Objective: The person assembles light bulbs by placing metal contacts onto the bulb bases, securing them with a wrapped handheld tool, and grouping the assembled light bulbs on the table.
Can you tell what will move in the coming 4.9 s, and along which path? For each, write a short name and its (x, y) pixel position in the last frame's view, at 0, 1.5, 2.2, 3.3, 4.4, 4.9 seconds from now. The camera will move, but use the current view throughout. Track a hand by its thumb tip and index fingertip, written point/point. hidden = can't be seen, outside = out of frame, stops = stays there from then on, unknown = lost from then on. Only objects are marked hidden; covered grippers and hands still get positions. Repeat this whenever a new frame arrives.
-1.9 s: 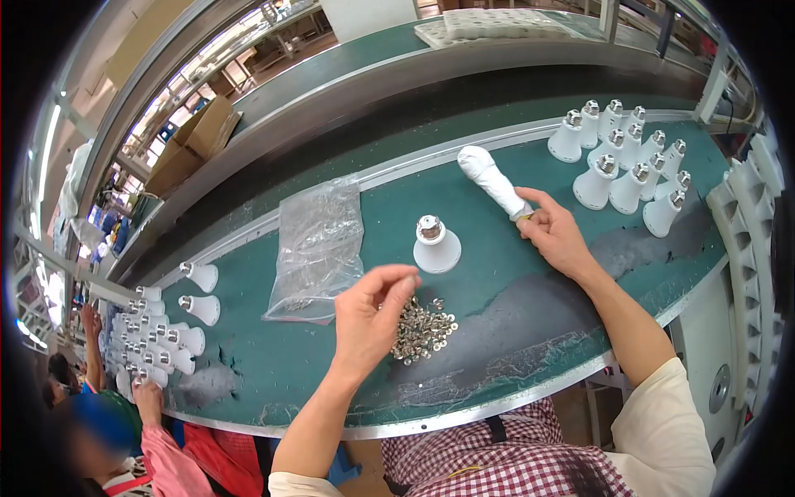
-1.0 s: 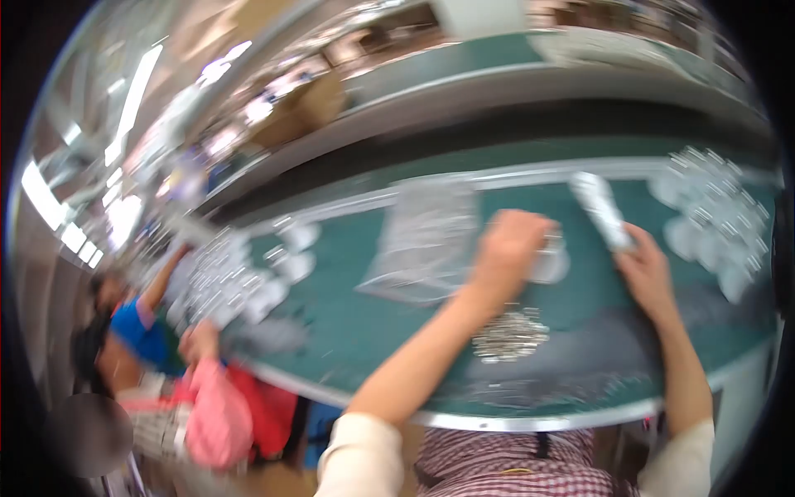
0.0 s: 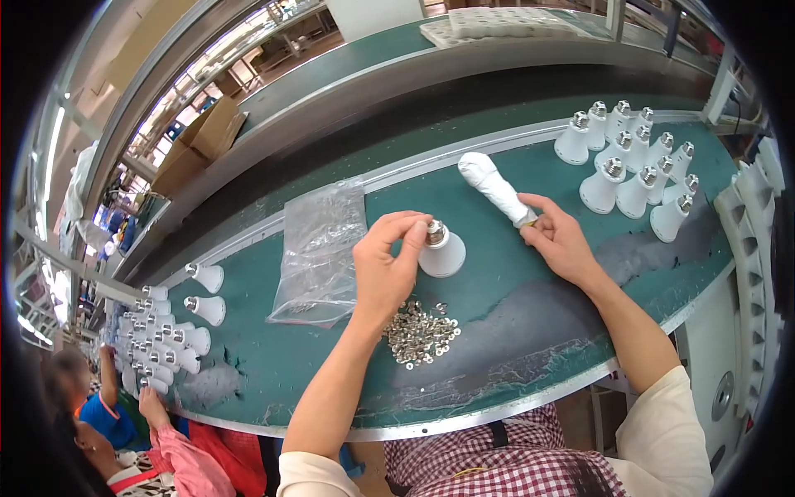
white wrapped hand tool: (498, 190) (459, 197) (547, 181) (555, 173) stops
white light bulb: (441, 250) (441, 250) (573, 165) (596, 171) stops
left hand: (423, 226)/(425, 222) (328, 310)/(331, 293) (201, 261)/(202, 268) (435, 291)/(429, 279) (437, 307)/(445, 297) (434, 222)/(445, 208)
right hand: (525, 232)/(522, 199) (519, 253)/(506, 205) (556, 203)/(553, 191) (571, 203)/(571, 178) stops

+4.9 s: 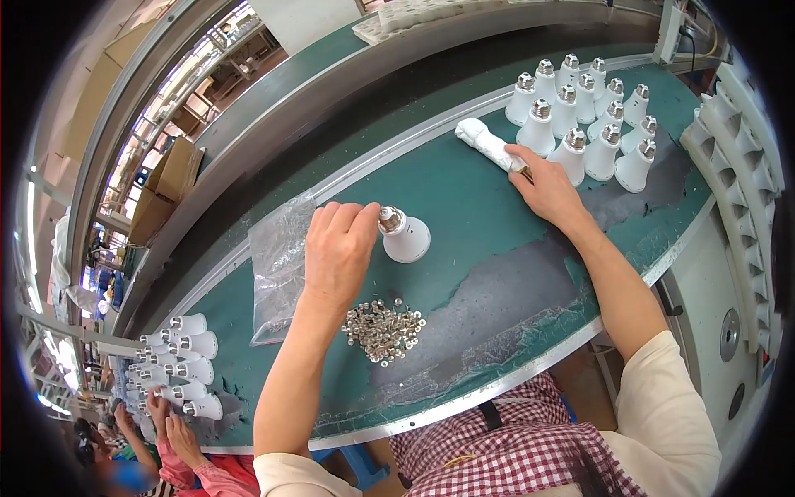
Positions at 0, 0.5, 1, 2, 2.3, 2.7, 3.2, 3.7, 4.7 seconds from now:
white wrapped hand tool: (491, 145) (491, 146) (438, 171) (379, 243) (406, 231) (483, 145) (449, 144) (442, 150) (438, 154)
white light bulb: (404, 236) (404, 236) (403, 237) (368, 265) (412, 207) (501, 129) stops
white light bulb: hidden hidden hidden hidden (192, 374) (204, 343) (353, 251) (381, 244) (381, 244)
left hand: (370, 222)/(376, 206) (375, 205)/(379, 202) (387, 205)/(391, 208) (262, 350)/(252, 336) (203, 381)/(188, 389) (196, 334)/(189, 345) (358, 249)/(338, 231) (376, 305)/(371, 299) (343, 242)/(342, 234)
right hand: (516, 175)/(511, 149) (516, 176)/(512, 150) (480, 200)/(472, 168) (439, 276)/(414, 234) (438, 240)/(426, 229) (502, 160)/(496, 155) (471, 178)/(469, 153) (465, 184)/(461, 160) (464, 188)/(460, 162)

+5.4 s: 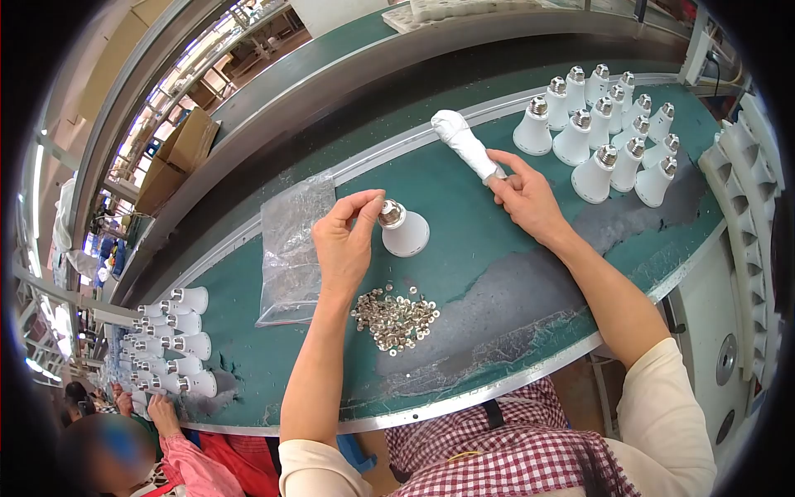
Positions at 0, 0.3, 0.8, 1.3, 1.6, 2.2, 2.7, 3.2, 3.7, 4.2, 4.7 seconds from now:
white wrapped hand tool: (468, 147) (469, 146) (469, 146) (468, 147) (464, 153) (391, 172) (398, 278) (481, 164) (486, 153) (477, 149) (477, 149)
white light bulb: (402, 229) (402, 229) (402, 229) (402, 229) (408, 232) (402, 233) (387, 237) (500, 141) (533, 130) stops
white light bulb: hidden hidden hidden hidden hidden hidden hidden (197, 383) (265, 293) (413, 221) (413, 221)
small metal contact: (384, 195) (382, 198) (391, 201) (394, 202) (397, 207) (391, 209) hidden hidden hidden hidden hidden
left hand: (376, 201)/(378, 194) (374, 201)/(378, 194) (378, 203)/(382, 199) (382, 199)/(388, 197) (390, 201)/(400, 202) (376, 222)/(389, 207) (311, 321)/(307, 303) (195, 373)/(186, 387) (258, 295)/(252, 287) (406, 283)/(397, 269) (390, 238)/(387, 229)

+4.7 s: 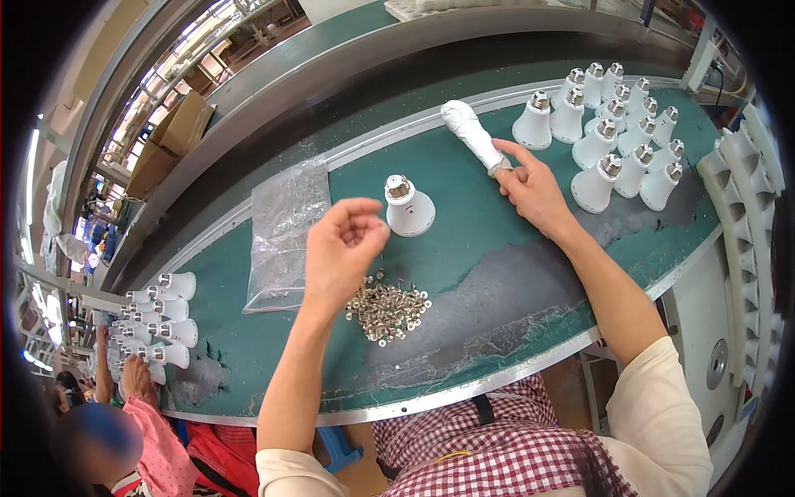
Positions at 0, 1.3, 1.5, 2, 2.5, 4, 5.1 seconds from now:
white wrapped hand tool: (476, 138) (474, 140) (456, 144) (420, 170) (388, 228) (480, 138) (480, 143)
white light bulb: (407, 207) (417, 205) (414, 208) (404, 211) (397, 203) (582, 131) (582, 131)
small metal contact: (383, 214) (404, 179) (402, 181) hidden hidden hidden hidden
left hand: (383, 224)/(380, 214) (397, 170)/(406, 176) (397, 174)/(405, 178) (332, 229)/(338, 213) (199, 298)/(184, 294) (410, 276)/(398, 276) (411, 276)/(412, 265)
right hand: (499, 174)/(494, 147) (495, 176)/(492, 150) (493, 182)/(483, 150) (484, 200)/(454, 161) (427, 240)/(413, 227) (503, 166)/(496, 148) (500, 173)/(496, 154)

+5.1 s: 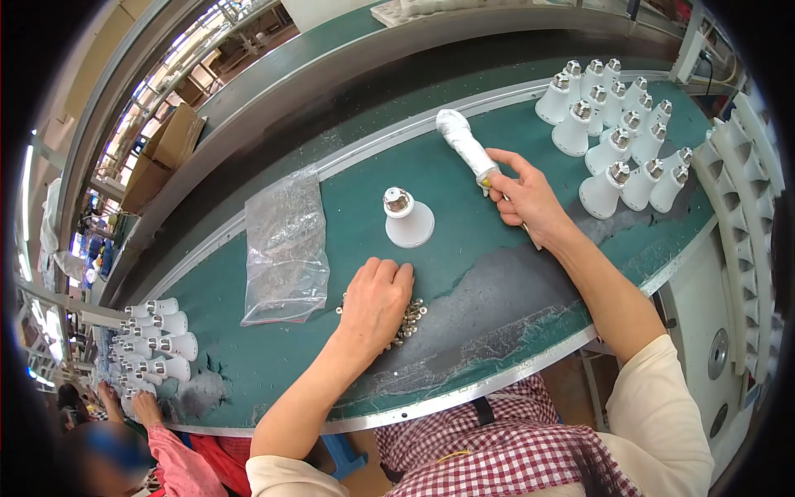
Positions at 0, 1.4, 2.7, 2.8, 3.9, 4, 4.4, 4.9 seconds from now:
white wrapped hand tool: (468, 148) (468, 147) (448, 159) (448, 160) (448, 161) (449, 160) (449, 162) (428, 175)
small metal contact: hidden hidden (374, 203) (380, 191) (395, 191) (394, 191) (400, 198) (395, 199)
left hand: (405, 283)/(405, 273) (394, 271)/(377, 255) (366, 205)/(364, 201) (372, 196)/(370, 191) (386, 198)/(387, 188) (387, 196)/(385, 188) (396, 185)/(400, 191) (383, 195)/(396, 185)
right hand: (490, 177)/(485, 157) (500, 170)/(494, 147) (477, 195)/(470, 168) (476, 196)/(470, 169) (476, 197)/(470, 170) (476, 198)/(470, 171) (476, 196)/(469, 169) (488, 211)/(468, 173)

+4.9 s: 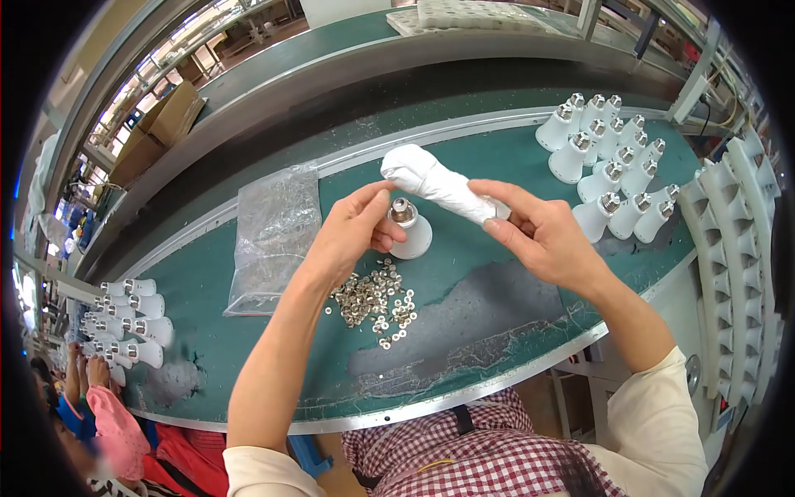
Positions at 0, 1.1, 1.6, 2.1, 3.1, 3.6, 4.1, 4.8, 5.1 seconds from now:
white wrapped hand tool: (441, 185) (403, 232) (510, 153) (478, 148) (478, 148) (477, 147) (477, 147) (416, 184) (418, 183)
white light bulb: (409, 230) (427, 204) (540, 142) (534, 145) stops
white light bulb: hidden (150, 333) (157, 311) (399, 214) (405, 214) (405, 214) (408, 212) (400, 216) (400, 216)
left hand: (390, 199)/(401, 191) (162, 331)/(144, 337) (148, 302)/(143, 307) (401, 207)/(381, 192) (378, 193)/(383, 183) (384, 194)/(393, 180) (396, 177)/(399, 185) (340, 230)/(345, 217) (308, 263)/(315, 251)
right hand: (494, 225)/(478, 187) (437, 250)/(426, 237) (522, 168)/(519, 171) (495, 184)/(495, 161) (492, 183)/(492, 162) (492, 183)/(492, 163) (491, 184)/(490, 165) (472, 220)/(450, 181) (477, 217)/(454, 180)

